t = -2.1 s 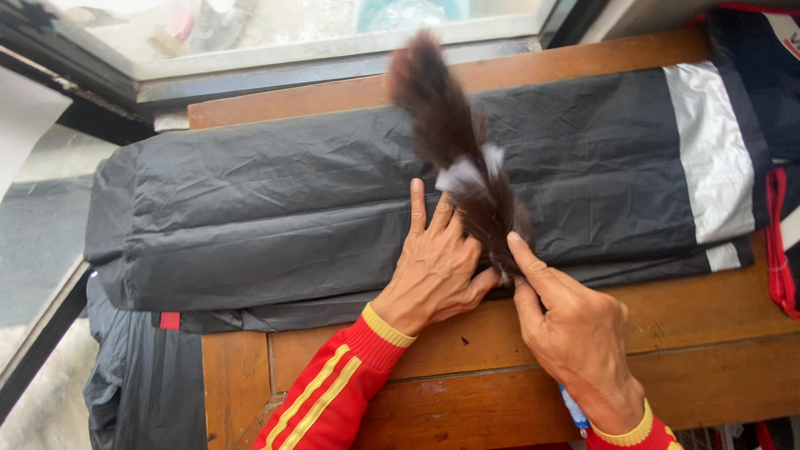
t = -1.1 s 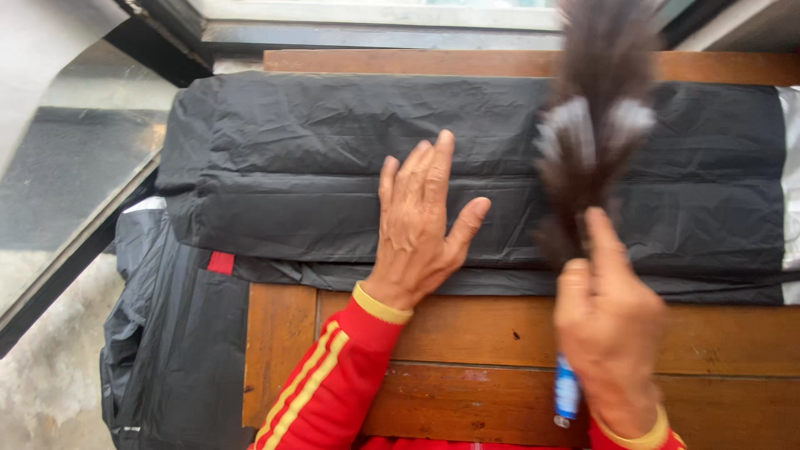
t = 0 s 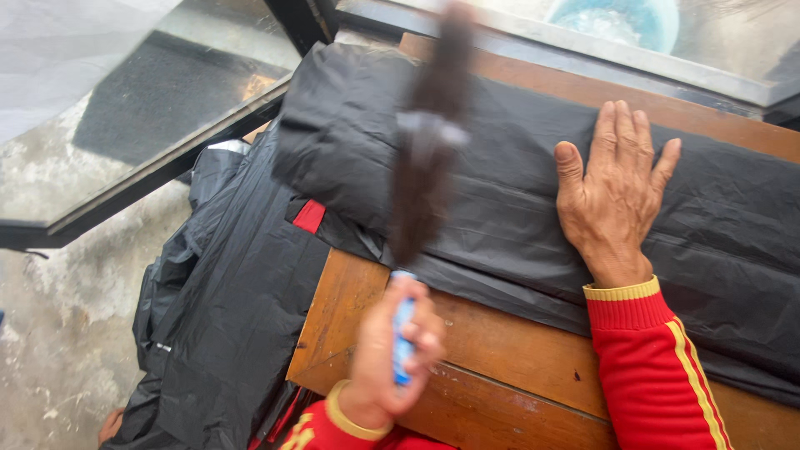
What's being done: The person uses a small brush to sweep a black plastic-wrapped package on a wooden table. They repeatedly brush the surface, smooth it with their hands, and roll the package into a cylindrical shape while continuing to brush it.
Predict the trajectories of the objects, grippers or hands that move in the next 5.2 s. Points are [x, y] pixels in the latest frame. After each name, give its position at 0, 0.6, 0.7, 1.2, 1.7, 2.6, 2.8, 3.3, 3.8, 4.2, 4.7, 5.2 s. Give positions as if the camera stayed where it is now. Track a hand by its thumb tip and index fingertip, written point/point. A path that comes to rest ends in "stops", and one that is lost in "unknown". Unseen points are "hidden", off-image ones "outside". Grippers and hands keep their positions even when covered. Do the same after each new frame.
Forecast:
brown feather duster with blue handle: [421, 188] [484, 228] [439, 211] [400, 194] [291, 213] [309, 221] [274, 211] [410, 193] [511, 193] [527, 194] [652, 250] [652, 250]
left hand: [403, 279]/[415, 297] [437, 321]/[447, 352] [396, 305]/[405, 325] [394, 332]/[396, 362] [308, 297]/[322, 318] [328, 284]/[335, 304] [323, 308]/[342, 332] [423, 297]/[432, 325] [552, 225]/[535, 218] [548, 152]/[540, 93] [573, 165]/[581, 110] [594, 174]/[603, 120]
right hand: [560, 149]/[610, 106] [564, 167]/[587, 113] [548, 140]/[588, 101] [444, 141]/[484, 83] [435, 146]/[471, 93] [429, 145]/[458, 96] [429, 146]/[460, 95] [464, 143]/[469, 97] [544, 150]/[560, 100] [538, 178]/[568, 142] [548, 156]/[599, 115] [613, 156]/[673, 119]

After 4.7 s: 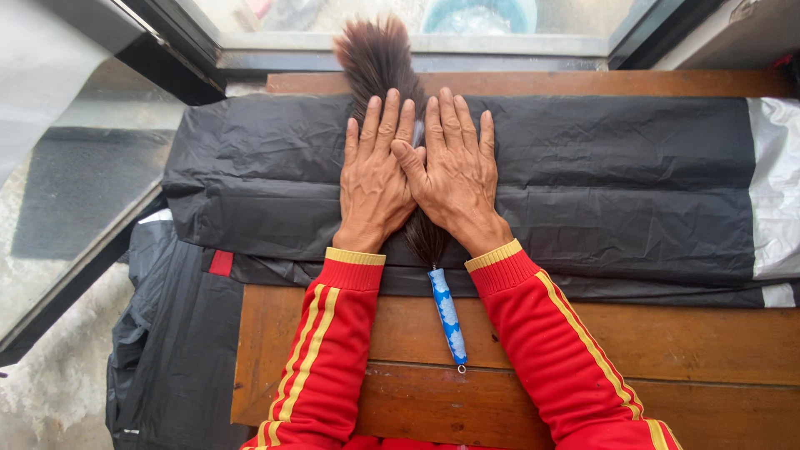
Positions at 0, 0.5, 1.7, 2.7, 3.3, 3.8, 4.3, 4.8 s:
left hand: [426, 149]/[412, 101] [447, 152]/[438, 104] [545, 166]/[542, 108] [544, 164]/[542, 107] [544, 166]/[540, 110] [548, 166]/[546, 115] [524, 247]/[509, 192] [529, 259]/[513, 203]
right hand: [395, 147]/[432, 101] [458, 132]/[495, 89] [553, 140]/[586, 100] [690, 119]/[743, 91] [613, 139]/[654, 98] [549, 179]/[591, 127] [519, 242]/[564, 183] [669, 249]/[737, 211]

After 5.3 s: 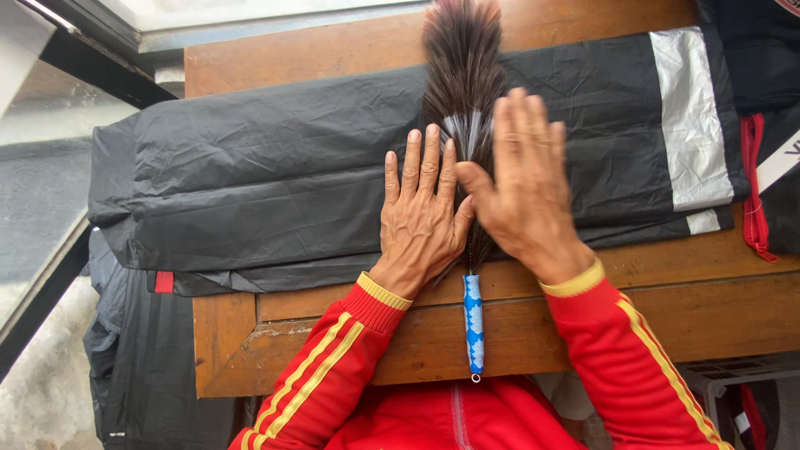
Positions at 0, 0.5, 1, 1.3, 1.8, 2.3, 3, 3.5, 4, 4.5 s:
brown feather duster with blue handle: [469, 175] [500, 170] [575, 161] [635, 199] stops
folded black plastic garment with silver stripe: [425, 166] [425, 166] [425, 166] [438, 156] [456, 167] [486, 163] [479, 167] [435, 166] stops
left hand: [475, 200]/[451, 142] [491, 151]/[477, 102] [481, 126]/[465, 81] [464, 105]/[460, 49] [454, 116]/[432, 68] [388, 105]/[358, 57] [342, 96]/[312, 46] [340, 122]/[327, 79] [245, 117]/[207, 84] [235, 117]/[202, 85]
right hand: [460, 170]/[502, 103] [499, 155]/[527, 91] [571, 121]/[573, 76] [473, 24]/[476, 9] [492, 58]/[494, 50] [529, 70]/[537, 57] [527, 69]/[535, 55] [321, 112]/[358, 77] [311, 124]/[351, 75] [222, 145]/[261, 79]

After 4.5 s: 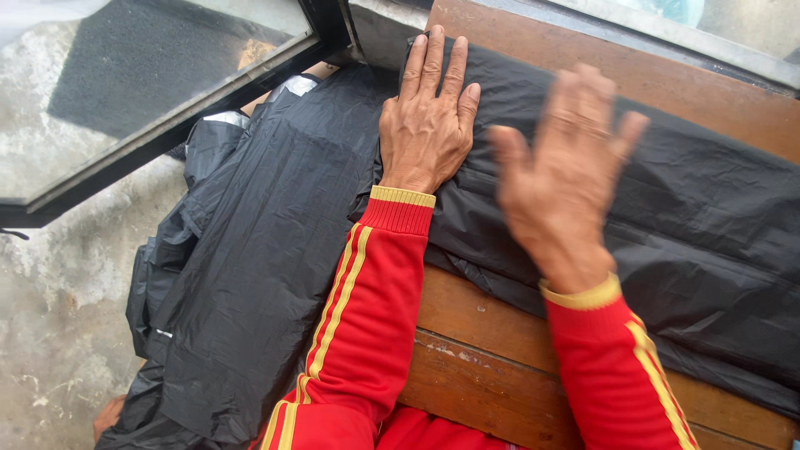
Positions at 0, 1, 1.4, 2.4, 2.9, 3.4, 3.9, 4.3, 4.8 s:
folded black plastic garment with silver stripe: [656, 238] [656, 238] [656, 238] [656, 238] [656, 238] [656, 238] [675, 243] [702, 229] [702, 229]
left hand: [476, 88]/[463, 38] [472, 88]/[463, 37] [493, 86]/[480, 34] [703, 205]/[723, 149] [711, 196]/[729, 140] [653, 381]/[694, 266] [671, 339]/[685, 275] [670, 326]/[688, 261] [785, 326]/outside
right hand: [497, 132]/[567, 74] [503, 147]/[581, 88] [689, 164]/[789, 140] [794, 212]/outside [781, 228]/outside [692, 279]/[792, 240] [694, 265]/[792, 230] [735, 262]/[794, 226] outside

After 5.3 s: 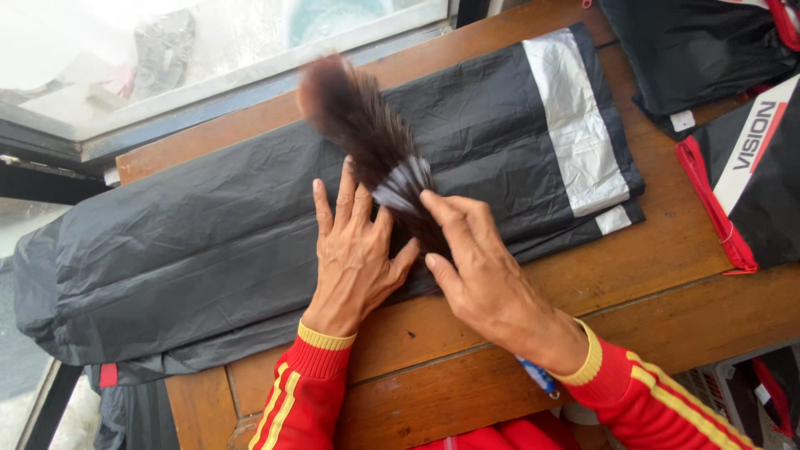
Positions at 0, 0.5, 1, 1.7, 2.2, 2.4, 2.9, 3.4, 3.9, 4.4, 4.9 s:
brown feather duster with blue handle: [428, 222] [527, 201] [457, 209] [422, 150] [432, 157] [437, 164] [427, 188] [434, 182] [426, 197] [488, 190] [597, 159]
left hand: [415, 236]/[392, 203] [447, 228]/[420, 162] [447, 230]/[416, 169] [419, 225]/[393, 179] [423, 229]/[401, 183] [433, 238]/[407, 192] [431, 233]/[408, 188] [425, 233]/[404, 184] [426, 238]/[409, 191] [425, 236]/[405, 184] [427, 232]/[406, 179]
right hand: [431, 256]/[425, 195] [561, 264]/[545, 207] [497, 257]/[476, 211] [464, 191]/[450, 157] [476, 201]/[461, 167] [483, 205]/[468, 172] [467, 225]/[455, 190] [474, 218]/[466, 175] [469, 242]/[446, 199] [518, 248]/[513, 203] [612, 205]/[617, 164]

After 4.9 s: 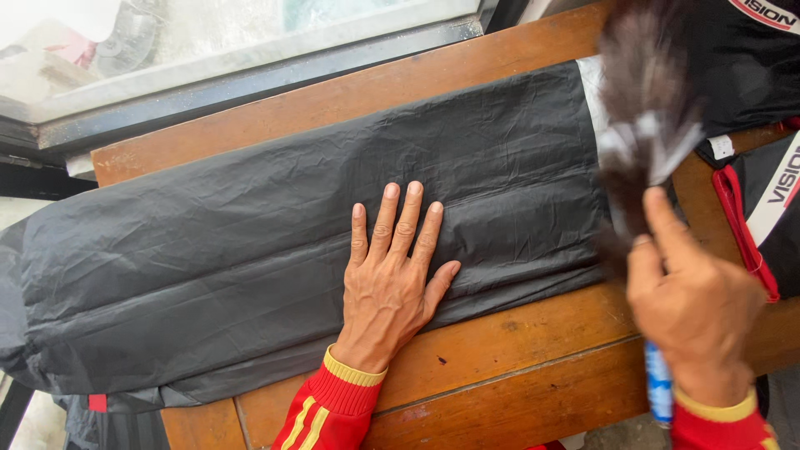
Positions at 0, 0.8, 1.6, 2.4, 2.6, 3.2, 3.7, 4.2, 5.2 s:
brown feather duster with blue handle: [645, 194] [558, 207] [479, 245] [364, 273] [323, 272] [263, 268] [273, 267] [295, 295] [297, 297]
left hand: [457, 260]/[439, 203] [470, 301]/[433, 208] [355, 253]/[326, 195] [375, 262]/[347, 238] [327, 262]/[314, 228] [259, 249]/[238, 219] [270, 249]/[234, 215] [352, 307]/[241, 242] [350, 384]/[303, 329]
right hand: [649, 238]/[657, 196] [575, 269]/[585, 220] [484, 291]/[478, 238] [321, 193]/[333, 141] [317, 200]/[330, 149] [332, 191]/[338, 143] [334, 190]/[335, 148] [335, 187]/[336, 146] [291, 204]/[305, 159]

